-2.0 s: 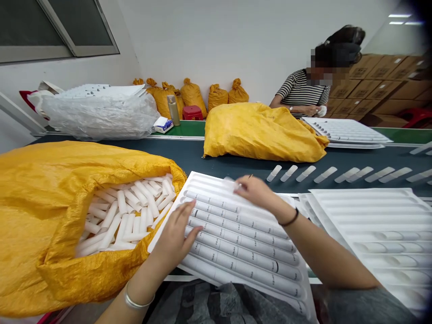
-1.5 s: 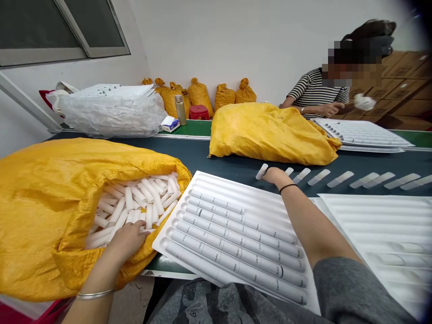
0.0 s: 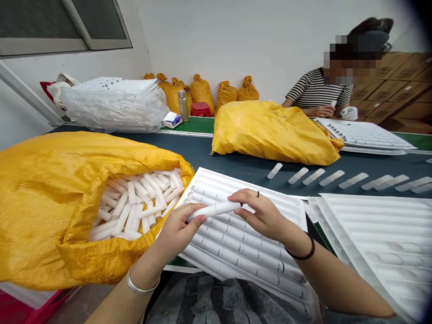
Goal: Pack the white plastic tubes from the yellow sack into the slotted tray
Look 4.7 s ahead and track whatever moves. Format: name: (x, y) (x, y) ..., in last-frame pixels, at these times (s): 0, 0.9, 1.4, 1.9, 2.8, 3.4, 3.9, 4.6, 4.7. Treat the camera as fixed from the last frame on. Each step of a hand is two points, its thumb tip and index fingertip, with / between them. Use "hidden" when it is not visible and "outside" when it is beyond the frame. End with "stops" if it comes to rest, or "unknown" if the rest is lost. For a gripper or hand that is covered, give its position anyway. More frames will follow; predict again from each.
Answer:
white plastic tube: (208, 212) (216, 220) (264, 174) (296, 176) stops
white plastic tube: hidden hidden hidden (187, 190) (204, 196) (256, 160) (267, 173) stops
translucent printed cap: (231, 206) (231, 223) hidden hidden hidden hidden hidden hidden hidden
left hand: (205, 216)/(208, 208) (212, 232)/(218, 215) (152, 207)/(155, 203) (189, 202)/(190, 193) (200, 217)/(203, 205) (150, 209)/(141, 202) unknown
right hand: (237, 211)/(228, 200) (226, 227)/(222, 220) (260, 176)/(265, 176) (227, 203)/(225, 199) (228, 209)/(220, 198) (248, 169)/(249, 166) (239, 179)/(242, 182) (216, 198)/(209, 190) (219, 200)/(211, 191)

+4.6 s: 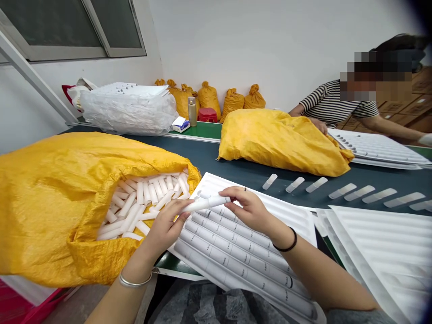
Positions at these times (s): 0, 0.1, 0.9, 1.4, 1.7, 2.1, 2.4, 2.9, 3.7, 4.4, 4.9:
white plastic tube: hidden hidden (211, 212) (212, 215) (255, 178) (276, 185) stops
white plastic tube: hidden hidden hidden hidden hidden hidden (157, 216) (198, 211) (203, 216) (240, 190) (255, 180)
white plastic tube: hidden hidden hidden hidden hidden hidden hidden hidden hidden (159, 209) (175, 202)
translucent printed cap: (219, 200) (222, 201) (227, 209) (227, 215) hidden hidden hidden hidden hidden hidden hidden
translucent printed cap: hidden hidden hidden hidden hidden hidden (211, 193) (213, 211) (219, 217) hidden hidden
left hand: (189, 212)/(195, 202) (190, 215)/(196, 203) (194, 219)/(207, 208) (186, 223)/(191, 204) (144, 227)/(155, 221) (150, 226)/(156, 224) (158, 214)/(161, 208) (194, 220)/(201, 203) (199, 227)/(207, 212) (156, 213)/(158, 207) (180, 210)/(180, 200)
right hand: (225, 205)/(218, 196) (229, 207)/(221, 198) (229, 206)/(223, 206) (226, 218)/(224, 210) (251, 181)/(256, 181) (222, 190)/(221, 192) (211, 197)/(209, 192) (221, 215)/(208, 207) (218, 219)/(212, 217) unknown

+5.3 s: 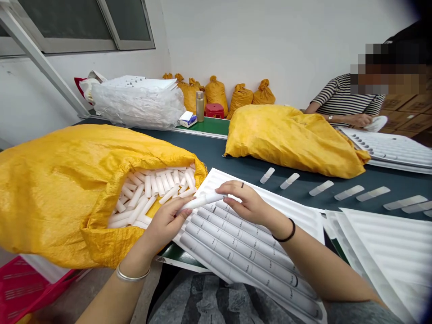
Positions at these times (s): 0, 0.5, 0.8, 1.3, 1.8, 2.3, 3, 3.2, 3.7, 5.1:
white plastic tube: (198, 202) (198, 207) (197, 210) (256, 174) (289, 181) stops
white plastic tube: hidden hidden hidden hidden (178, 191) (198, 191) (199, 204) (227, 179) (272, 175) (272, 175)
white plastic tube: hidden hidden hidden hidden hidden hidden hidden hidden (159, 195) (209, 207)
translucent printed cap: (217, 195) (220, 200) (220, 210) hidden hidden hidden hidden hidden hidden hidden
left hand: (192, 210)/(198, 199) (194, 212)/(201, 198) (203, 220)/(211, 205) (142, 210)/(139, 210) (177, 202)/(178, 194) (195, 210)/(200, 197) (201, 219)/(207, 206) (182, 204)/(173, 188) (159, 199)/(159, 195) (204, 214)/(207, 202)
right hand: (225, 200)/(215, 192) (224, 200)/(217, 196) (218, 215)/(212, 210) (253, 176)/(258, 176) (222, 208)/(223, 205) (226, 204)/(214, 196) (217, 216)/(210, 205) (228, 183)/(227, 178) (253, 178)/(256, 181) (235, 203)/(231, 195)

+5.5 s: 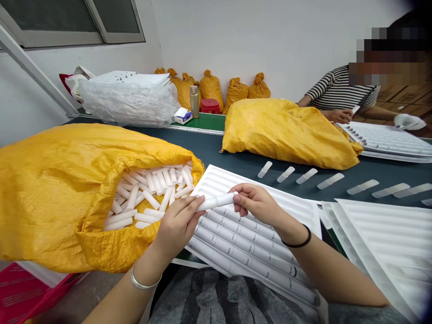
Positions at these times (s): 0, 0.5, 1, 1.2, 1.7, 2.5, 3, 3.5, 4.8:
white plastic tube: (211, 202) (212, 207) (251, 161) (252, 168) (297, 174) stops
white plastic tube: hidden hidden hidden hidden (183, 198) (211, 205) (216, 204) (217, 206) (276, 171)
translucent printed cap: hidden hidden hidden hidden (248, 211) (236, 200) (236, 200) (236, 201) hidden
left hand: (200, 211)/(206, 197) (203, 216)/(210, 202) (155, 203)/(162, 195) (150, 201)/(157, 198) (188, 200)/(187, 189) (209, 213)/(210, 199) (204, 212)/(211, 199) (206, 216)/(212, 201) (176, 196)/(176, 188)
right hand: (231, 197)/(228, 196) (228, 214)/(221, 202) (245, 167)/(247, 164) (249, 171)/(254, 172) (253, 215)/(251, 214) (240, 206)/(233, 194) (238, 201)/(233, 195) (240, 207)/(232, 192) (262, 190)/(267, 195)

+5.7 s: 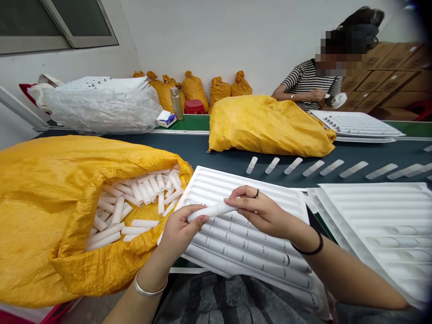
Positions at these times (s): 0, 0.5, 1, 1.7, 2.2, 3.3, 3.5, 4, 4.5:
white plastic tube: hidden hidden (238, 164) (231, 170) stops
white plastic tube: hidden hidden hidden hidden (105, 230) (150, 221) (192, 195) (238, 166) (238, 166)
white plastic tube: hidden hidden hidden hidden hidden hidden hidden (132, 210) (156, 206)
left hand: (205, 215)/(204, 208) (204, 226)/(209, 213) (143, 231)/(151, 223) (138, 221)/(143, 216) (163, 215)/(149, 202) (185, 223)/(189, 205) (173, 216)/(173, 198) (145, 212)/(147, 206) (170, 205)/(159, 191)
right hand: (241, 209)/(226, 200) (226, 220)/(218, 208) (234, 166)/(238, 165) (200, 209)/(201, 207) (198, 211)/(192, 202) (202, 212)/(199, 205) (211, 194)/(210, 187) (236, 171)/(240, 174) (210, 208)/(207, 199)

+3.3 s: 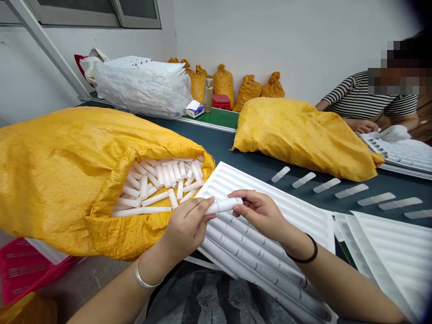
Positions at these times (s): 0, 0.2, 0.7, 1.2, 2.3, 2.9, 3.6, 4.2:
white plastic tube: (217, 207) (228, 189) (290, 170) stops
white plastic tube: hidden hidden (163, 189) (201, 192) (226, 206) (263, 167) (277, 170) (277, 170)
white plastic tube: hidden hidden hidden hidden hidden hidden (207, 199) (219, 206)
translucent printed cap: hidden hidden hidden hidden hidden hidden (244, 215) (241, 204)
left hand: (211, 215)/(221, 198) (194, 204)/(197, 187) (167, 194)/(168, 188) (200, 194)/(188, 177) (215, 216)/(219, 203) (156, 197)/(165, 195) (208, 204)/(213, 191) (216, 213)/(219, 196)
right hand: (231, 209)/(226, 200) (234, 192)/(234, 185) (262, 174)/(265, 178) (233, 206)/(232, 197) (237, 208)/(232, 199) (256, 169)/(260, 170) (246, 220)/(244, 214) (252, 210)/(241, 198)

